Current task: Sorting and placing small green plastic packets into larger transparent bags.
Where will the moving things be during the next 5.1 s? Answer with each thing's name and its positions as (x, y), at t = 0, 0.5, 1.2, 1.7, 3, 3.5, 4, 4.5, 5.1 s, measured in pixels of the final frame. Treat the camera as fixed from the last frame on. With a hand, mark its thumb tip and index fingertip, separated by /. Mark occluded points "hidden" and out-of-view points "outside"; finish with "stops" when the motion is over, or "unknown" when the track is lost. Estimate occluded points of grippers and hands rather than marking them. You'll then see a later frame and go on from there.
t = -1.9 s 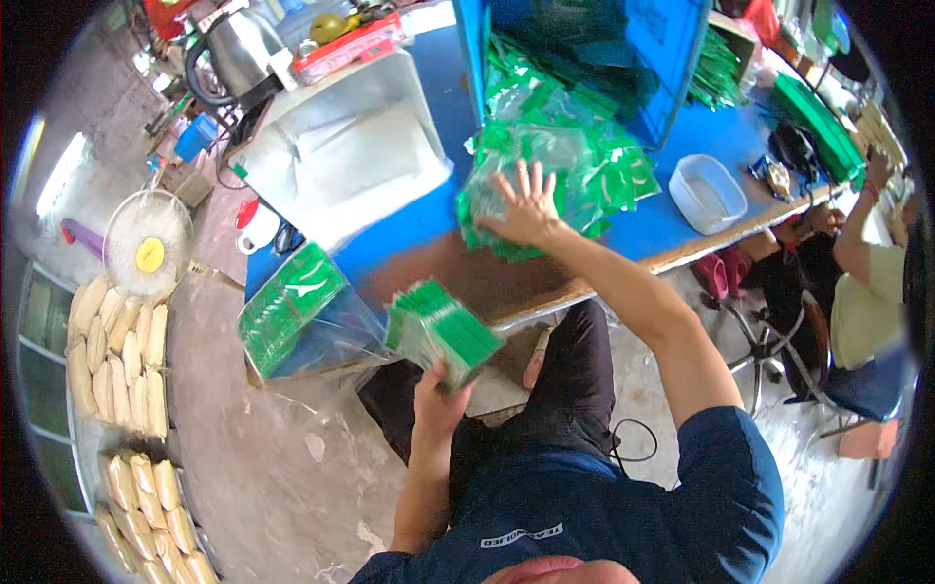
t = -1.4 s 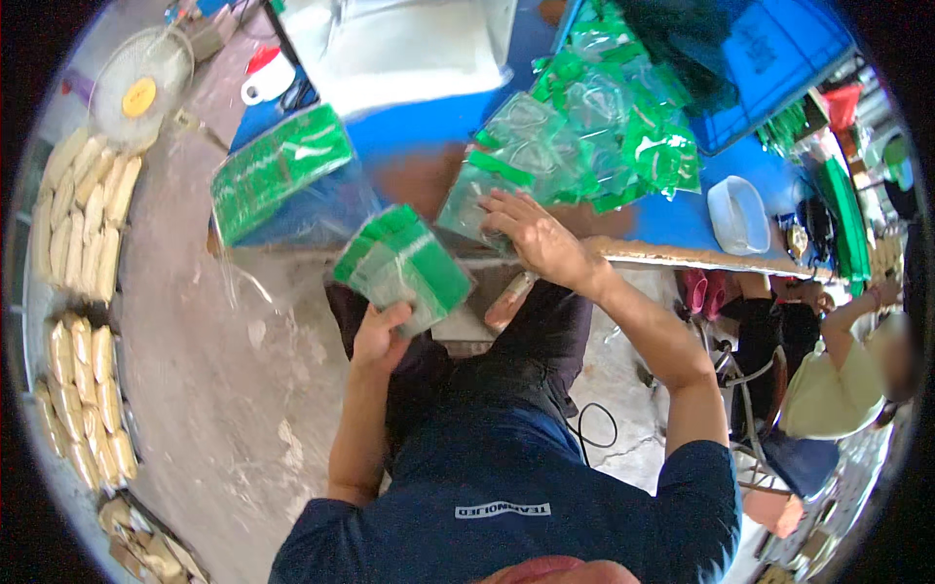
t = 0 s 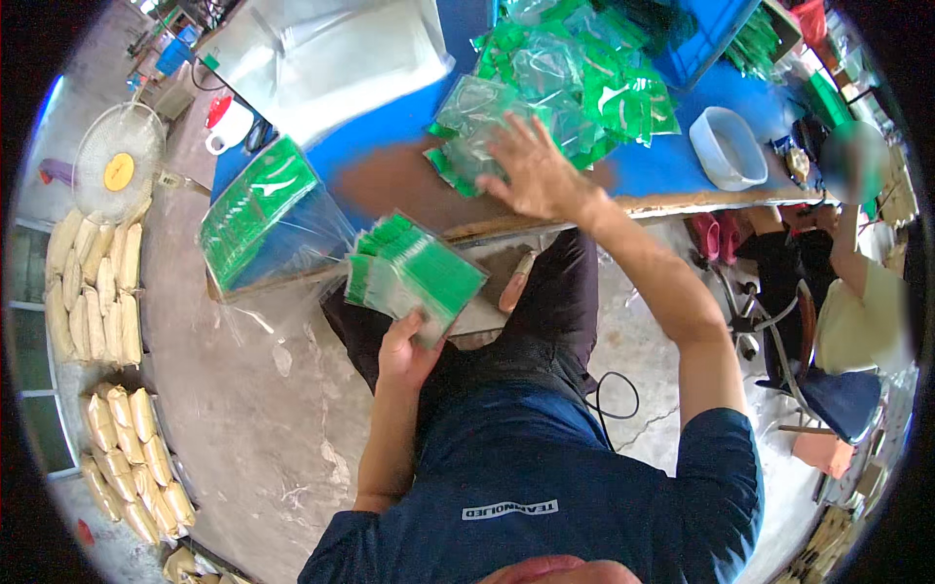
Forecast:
stack of green plastic packets: (415, 276) (411, 260) (431, 271) (424, 247) (404, 265) (393, 274) (409, 265) (413, 269) (394, 257)
few green and clear packets: hidden hidden hidden hidden (483, 231) (443, 185) (514, 96) hidden hidden
left hand: (411, 313)/(423, 283) (416, 285)/(421, 261) (430, 313)/(436, 272) (411, 284)/(431, 253) (410, 302)/(415, 265) (405, 303)/(408, 265) (410, 304)/(411, 269) (417, 314)/(419, 275) (413, 297)/(397, 255)
right hand: (489, 174)/(488, 140) (467, 106)/(472, 90) (507, 129)/(523, 102) (492, 174)/(493, 172) (529, 239)/(499, 195) (476, 193)/(474, 164) (523, 149)/(535, 99) (513, 155)/(539, 126) (464, 175)/(480, 141)

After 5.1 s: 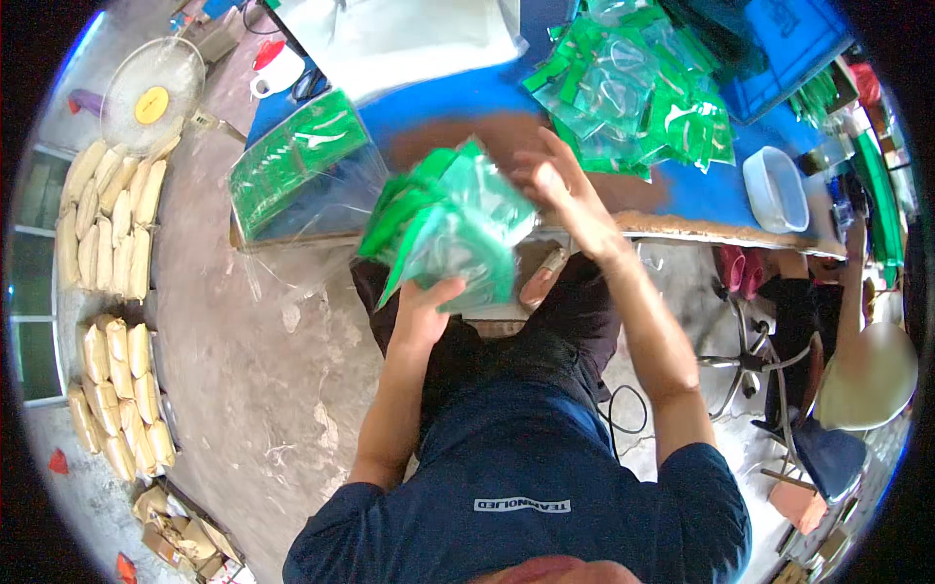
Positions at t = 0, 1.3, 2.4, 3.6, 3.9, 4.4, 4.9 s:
stack of green plastic packets: (443, 234) (469, 139) (480, 220) (525, 238) (483, 280) (461, 254) (479, 216)
large clear bag of green packets: (307, 175) (307, 175) (307, 175) (307, 175) (307, 175) (312, 180) (332, 178)
left hand: (457, 278)/(446, 232) (483, 182)/(415, 110) (496, 288)/(477, 202) (489, 239)/(446, 184) (429, 271)/(418, 218) (302, 249)/(302, 213) (373, 220)/(376, 203)
right hand: (535, 164)/(549, 132) (478, 193)/(496, 118) (537, 276)/(516, 163) (525, 263)/(532, 188) (484, 311)/(482, 237) (480, 221)/(466, 213) (485, 188)/(488, 176)

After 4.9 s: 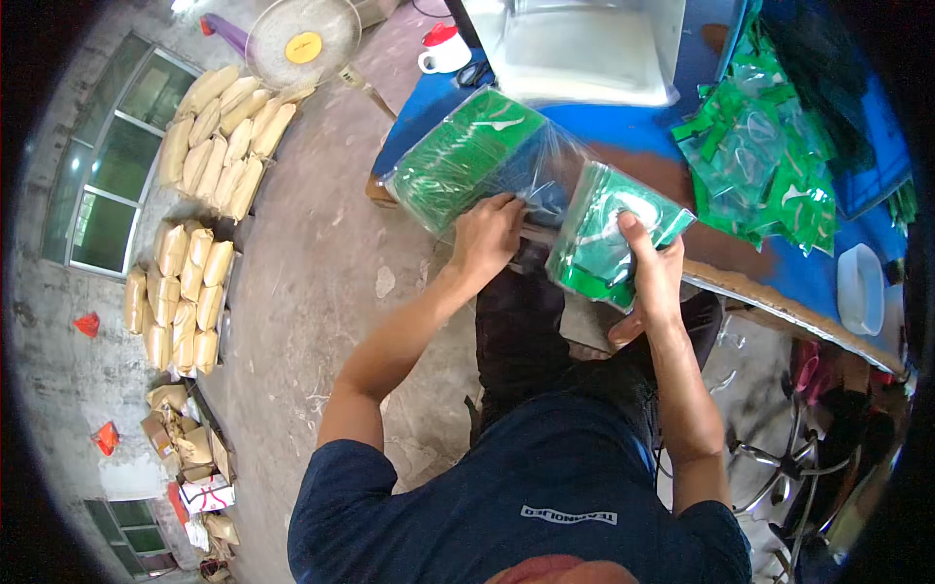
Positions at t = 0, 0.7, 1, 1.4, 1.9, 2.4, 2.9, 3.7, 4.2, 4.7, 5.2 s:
stack of green plastic packets: (614, 237) (556, 218) (536, 210) (546, 212) (544, 200) (556, 211) (532, 202) (540, 226) hidden hidden hidden
large clear bag of green packets: (482, 165) (494, 169) (506, 167) (504, 186) (499, 182) (538, 189) (543, 185) (557, 196) (557, 199) (574, 181) (582, 192)
left hand: (510, 214)/(517, 200) (524, 160)/(523, 156) (546, 145)/(542, 142) (559, 161)/(556, 158) (562, 140)/(554, 139) (574, 160)/(553, 123) (490, 170)/(490, 146) (507, 179)/(491, 154) (517, 162)/(520, 129) (539, 159)/(549, 120) (537, 168)/(530, 124)
right hand: (627, 213)/(627, 205) (544, 172)/(532, 184) (505, 146)/(494, 157) (553, 157)/(520, 170) (574, 136)/(529, 153) (569, 171)/(559, 162) (537, 149)/(516, 158) (565, 162)/(545, 189) (604, 134)/(612, 150) (609, 176)/(613, 170) (608, 204)/(609, 212)

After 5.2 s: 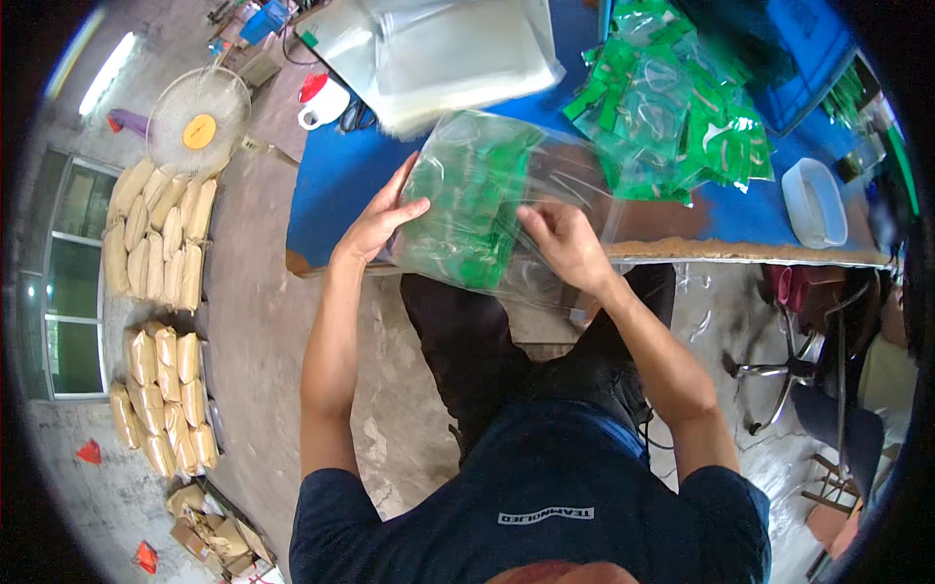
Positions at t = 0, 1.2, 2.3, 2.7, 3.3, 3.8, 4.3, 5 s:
large clear bag of green packets: (485, 204) (408, 207) (370, 213) stops
stack of green plastic packets: hidden hidden (522, 251) (520, 251) (524, 270) (520, 289) (510, 313) (553, 208)
few green and clear packets: hidden hidden hidden hidden hidden (630, 167) (560, 216) (617, 261)
left hand: (431, 198)/(416, 151) (393, 228)/(400, 166) (531, 277)/(530, 260) (526, 281)/(525, 261) (534, 291)/(531, 271) (512, 318)/(514, 289) (499, 349)/(518, 314) (552, 265)/(567, 248)
right hand: (511, 211)/(518, 217) (657, 120)/(682, 97) (592, 262)/(567, 247) (596, 296)/(572, 262) (614, 261)/(618, 204) (579, 214)/(619, 187) (573, 278)/(579, 240) (658, 236)/(639, 213)

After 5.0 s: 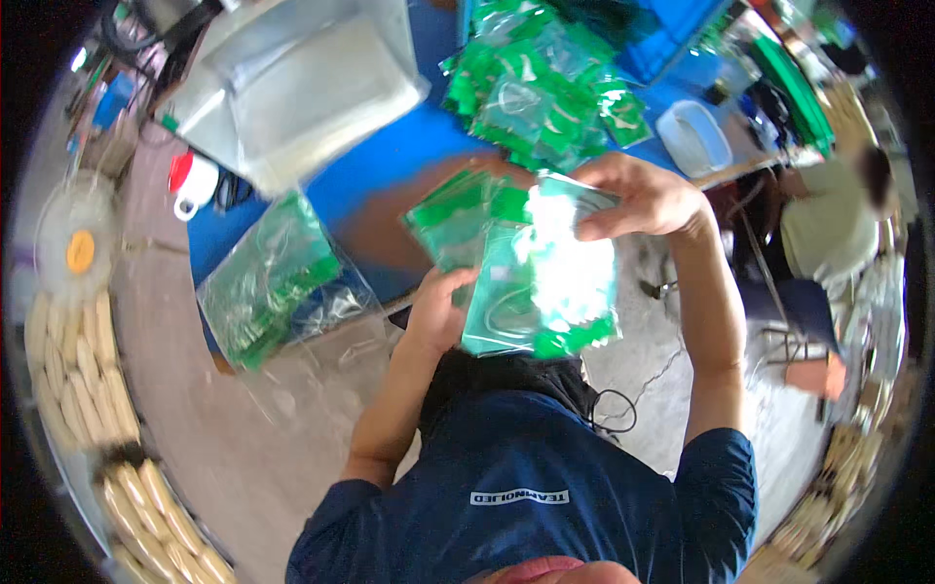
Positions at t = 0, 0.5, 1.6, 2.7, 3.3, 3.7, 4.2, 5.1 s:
stack of green plastic packets: (456, 226) (446, 221) (446, 270) (440, 298) (421, 309) (415, 339) (417, 302) (421, 288)
few green and clear packets: (546, 270) (507, 209) hidden hidden hidden hidden hidden hidden
small green and clear packet: hidden hidden hidden hidden (483, 92) (456, 230) hidden hidden
left hand: (473, 280)/(480, 259) (481, 249)/(476, 234) (452, 295)/(442, 271) (448, 321)/(443, 301) (432, 338)/(414, 309) (435, 364)/(413, 332) (433, 334)/(416, 306) (425, 309)/(441, 285)
right hand: (579, 240)/(552, 220) (518, 139)/(506, 140) (511, 171)/(509, 153) (508, 257)/(513, 229) (470, 125)/(483, 76) (493, 281)/(449, 231) (434, 156)/(440, 126) (475, 320)/(467, 293)

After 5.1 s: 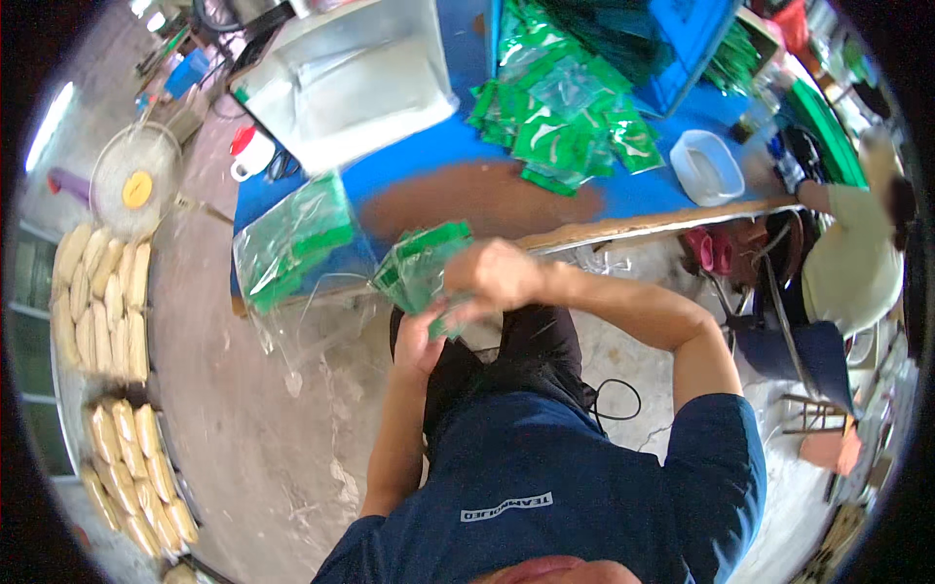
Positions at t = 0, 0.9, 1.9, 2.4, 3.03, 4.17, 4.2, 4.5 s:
stack of green plastic packets: (424, 273) (477, 298) (421, 292) (400, 319) (424, 289) (410, 277) (411, 279) (405, 306)
small green and clear packet: hidden hidden (457, 221) (421, 238) hidden hidden hidden hidden
small green and clear packet: hidden hidden hidden hidden hidden (453, 142) (451, 145) (438, 236)
left hand: (422, 291)/(444, 276) (462, 347)/(464, 320) (421, 319)/(428, 297) (411, 352)/(400, 325) (436, 313)/(433, 289) (414, 314)/(418, 293) (409, 313)/(416, 293) (408, 341)/(409, 309)
right hand: (465, 309)/(464, 285) (465, 210)/(459, 197) (479, 262)/(487, 208) (456, 294)/(435, 247) (479, 270)/(467, 246) (450, 219)/(441, 190) (443, 198)/(438, 166) (461, 275)/(443, 239)

